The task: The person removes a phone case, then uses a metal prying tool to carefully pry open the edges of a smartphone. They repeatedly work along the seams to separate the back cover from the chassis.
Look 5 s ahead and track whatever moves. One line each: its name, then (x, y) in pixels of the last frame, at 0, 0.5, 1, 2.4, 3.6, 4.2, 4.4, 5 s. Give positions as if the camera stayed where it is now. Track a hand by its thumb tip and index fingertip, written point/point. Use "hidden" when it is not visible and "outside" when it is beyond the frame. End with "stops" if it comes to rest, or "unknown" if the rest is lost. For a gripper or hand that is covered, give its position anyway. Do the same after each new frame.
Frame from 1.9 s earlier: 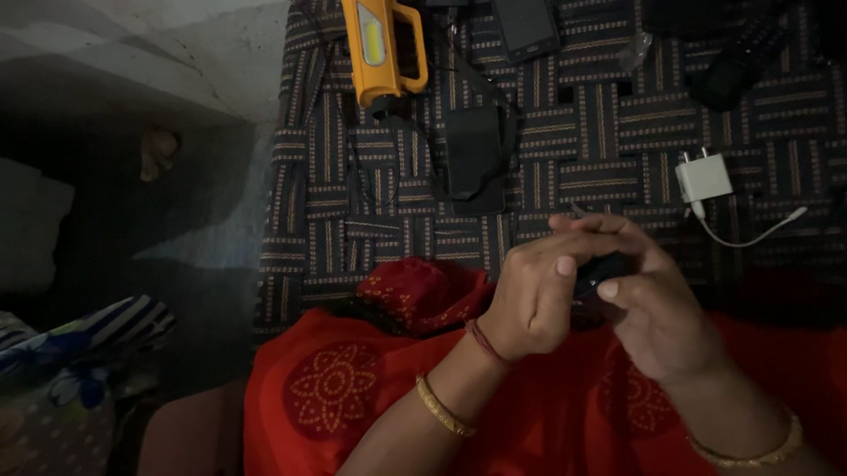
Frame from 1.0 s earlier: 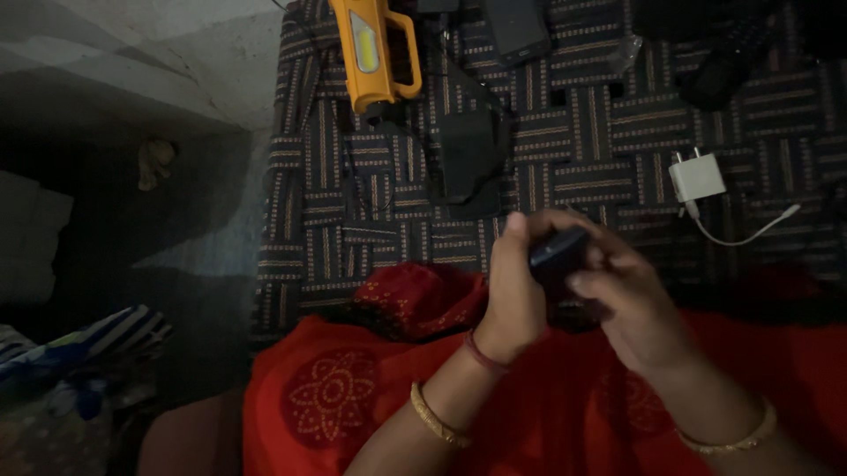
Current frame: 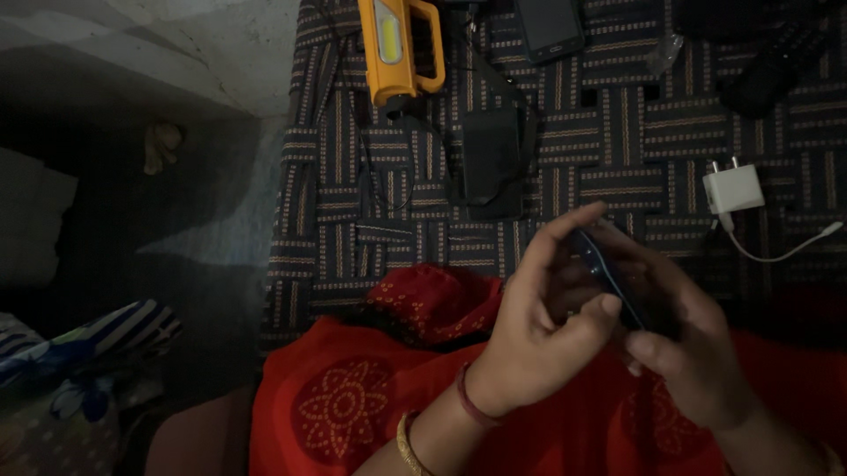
dark blue mobile phone: (619, 284) (617, 285) (615, 294) (576, 252) (603, 292) (613, 294) (614, 295) (608, 287)
left hand: (607, 300)/(597, 208) (609, 305)/(602, 211) (649, 335)/(603, 212) (535, 217)/(569, 202) (593, 248)/(625, 254) (606, 256)/(601, 256) (611, 259)/(599, 258) (639, 315)/(595, 247)
right hand: (631, 321)/(607, 234) (626, 321)/(602, 232) (634, 313)/(603, 244) (624, 307)/(623, 274) (621, 304)/(632, 246) (623, 310)/(612, 255) (625, 313)/(613, 256) (634, 322)/(638, 257)

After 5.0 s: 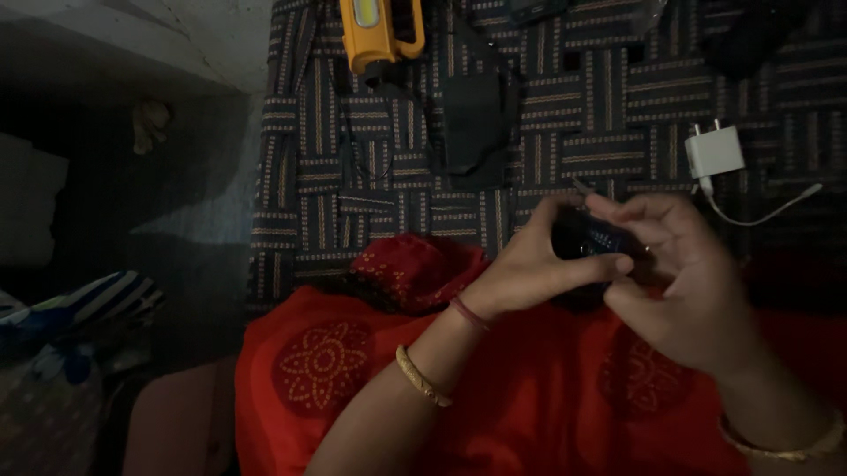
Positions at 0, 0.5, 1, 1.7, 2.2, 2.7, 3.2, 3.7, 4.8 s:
dark blue mobile phone: (588, 243) (591, 248) (599, 253) (613, 247) (614, 262) (614, 265) (613, 256) (637, 251) (608, 244)
left hand: (615, 267)/(578, 207) (613, 246)/(599, 211) (574, 209)/(610, 222) (627, 301)/(607, 198) (627, 310)/(616, 221) (628, 306)/(624, 227) (572, 216)/(626, 265) (564, 229)/(617, 214) (615, 297)/(596, 192)
right hand: (611, 276)/(615, 210) (621, 271)/(653, 214) (606, 257)/(602, 203) (649, 248)/(636, 214) (650, 255)/(631, 221) (651, 246)/(635, 222) (648, 243)/(642, 205) (664, 236)/(674, 208) (621, 276)/(613, 206)

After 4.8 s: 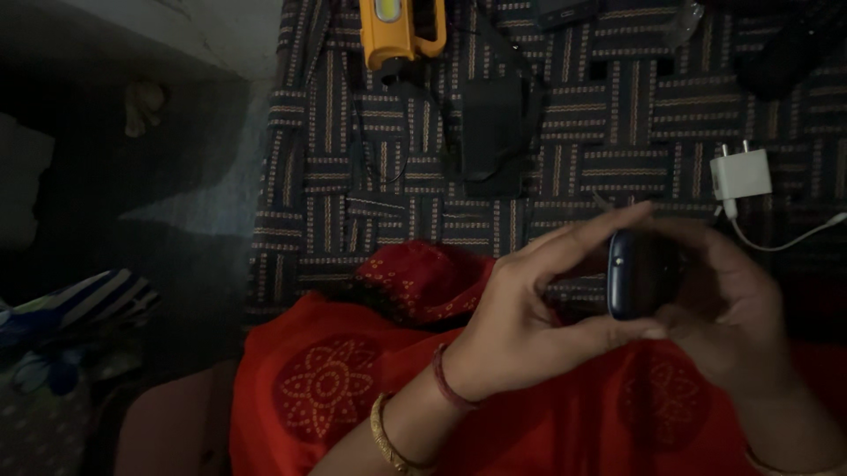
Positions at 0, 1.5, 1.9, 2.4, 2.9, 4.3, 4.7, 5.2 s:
dark blue mobile phone: (641, 274) (664, 295) (664, 296) (662, 300) (665, 305) (656, 292) (636, 280) (609, 250)
left hand: (652, 337)/(635, 220) (609, 275)/(602, 266) (609, 279)/(599, 273) (611, 284)/(602, 262) (617, 294)/(607, 286) (635, 311)/(609, 248) (641, 298)/(592, 226) (603, 264)/(615, 223)
right hand: (649, 306)/(642, 230) (640, 295)/(708, 279) (639, 297)/(708, 281) (637, 299)/(706, 284) (648, 296)/(716, 298) (631, 289)/(686, 280) (625, 313)/(649, 264) (621, 253)/(619, 227)

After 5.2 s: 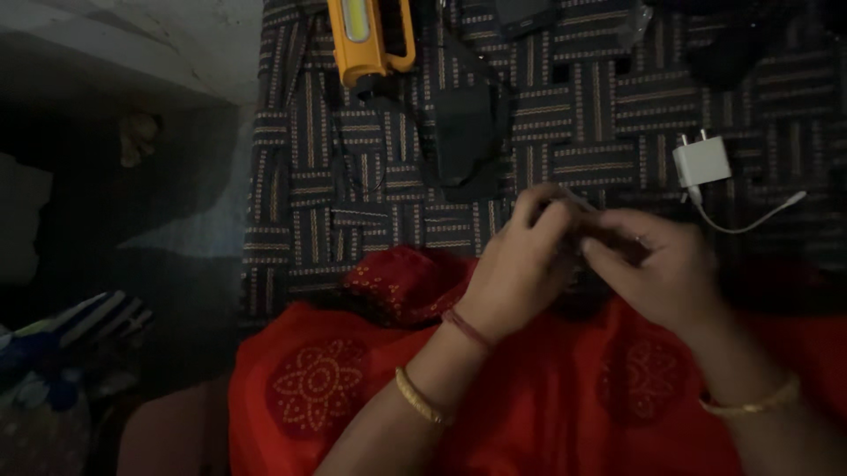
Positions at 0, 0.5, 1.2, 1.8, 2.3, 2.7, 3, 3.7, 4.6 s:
dark blue mobile phone: (578, 243) (561, 229) (576, 247) (570, 237) (567, 230) (560, 225) (564, 225) (567, 226) (560, 229)
left hand: (573, 257)/(579, 217) (563, 254)/(552, 183) (567, 257)/(581, 198) (577, 266)/(575, 190) (576, 250)/(569, 192) (579, 243)/(563, 206) (576, 242)/(568, 211) (574, 235)/(570, 213) (575, 236)/(563, 221)
right hand: (591, 245)/(587, 221) (579, 240)/(575, 223) (581, 243)/(575, 213) (580, 234)/(582, 201) (581, 236)/(585, 205) (586, 233)/(580, 211) (588, 235)/(583, 219) (587, 239)/(595, 211) (588, 245)/(605, 205)

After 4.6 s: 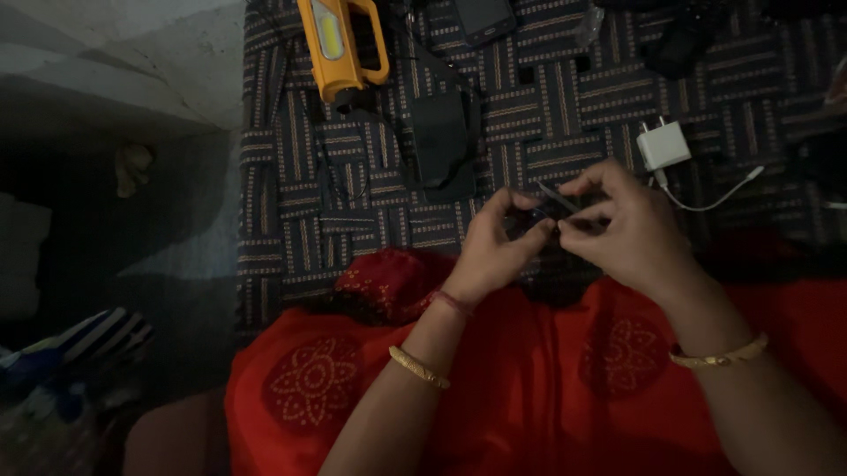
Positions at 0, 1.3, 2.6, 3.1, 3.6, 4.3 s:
dark blue mobile phone: (535, 218) (541, 219) (509, 245) (481, 237) (455, 241) (453, 239)
thin metal prying tool: (561, 200) (612, 180) (614, 294) (568, 282) (555, 294) (557, 295)
left hand: (550, 224)/(538, 210) (514, 215)/(522, 199) (453, 190)/(470, 190) (418, 189)/(472, 178) (407, 200)/(462, 174) (397, 203)/(448, 182)
right hand: (561, 230)/(574, 191) (614, 195)/(619, 181) (561, 316)/(554, 255) (552, 298)/(543, 258) (537, 305)/(536, 276) (531, 305)/(536, 277)

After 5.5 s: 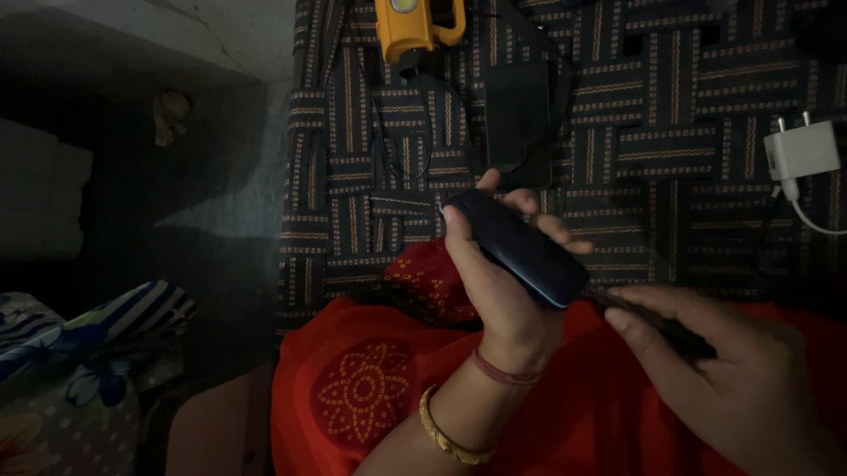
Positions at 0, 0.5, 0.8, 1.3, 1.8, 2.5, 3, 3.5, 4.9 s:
dark blue mobile phone: (516, 247) (545, 226) (545, 225) (539, 213) (564, 217) (570, 272) (557, 242) (544, 217) (564, 211)
thin metal prying tool: (651, 321) (670, 277) (668, 279) (686, 275) (696, 308) (689, 298) (660, 278) (614, 260) (688, 275)
left hand: (446, 206)/(501, 163) (585, 217)/(560, 194) (579, 220)/(554, 193) (549, 215)/(549, 173) (609, 245)/(563, 153) (645, 299)/(565, 212) (658, 247)/(556, 197) (634, 232)/(540, 183) (659, 241)/(590, 169)
right hand: (623, 327)/(628, 301) (644, 285)/(634, 270) (641, 278)/(626, 264) (654, 275)/(634, 260) (658, 311)/(645, 290) (666, 303)/(652, 281) (642, 275)/(613, 269) (633, 264)/(610, 261) (652, 269)/(636, 252)

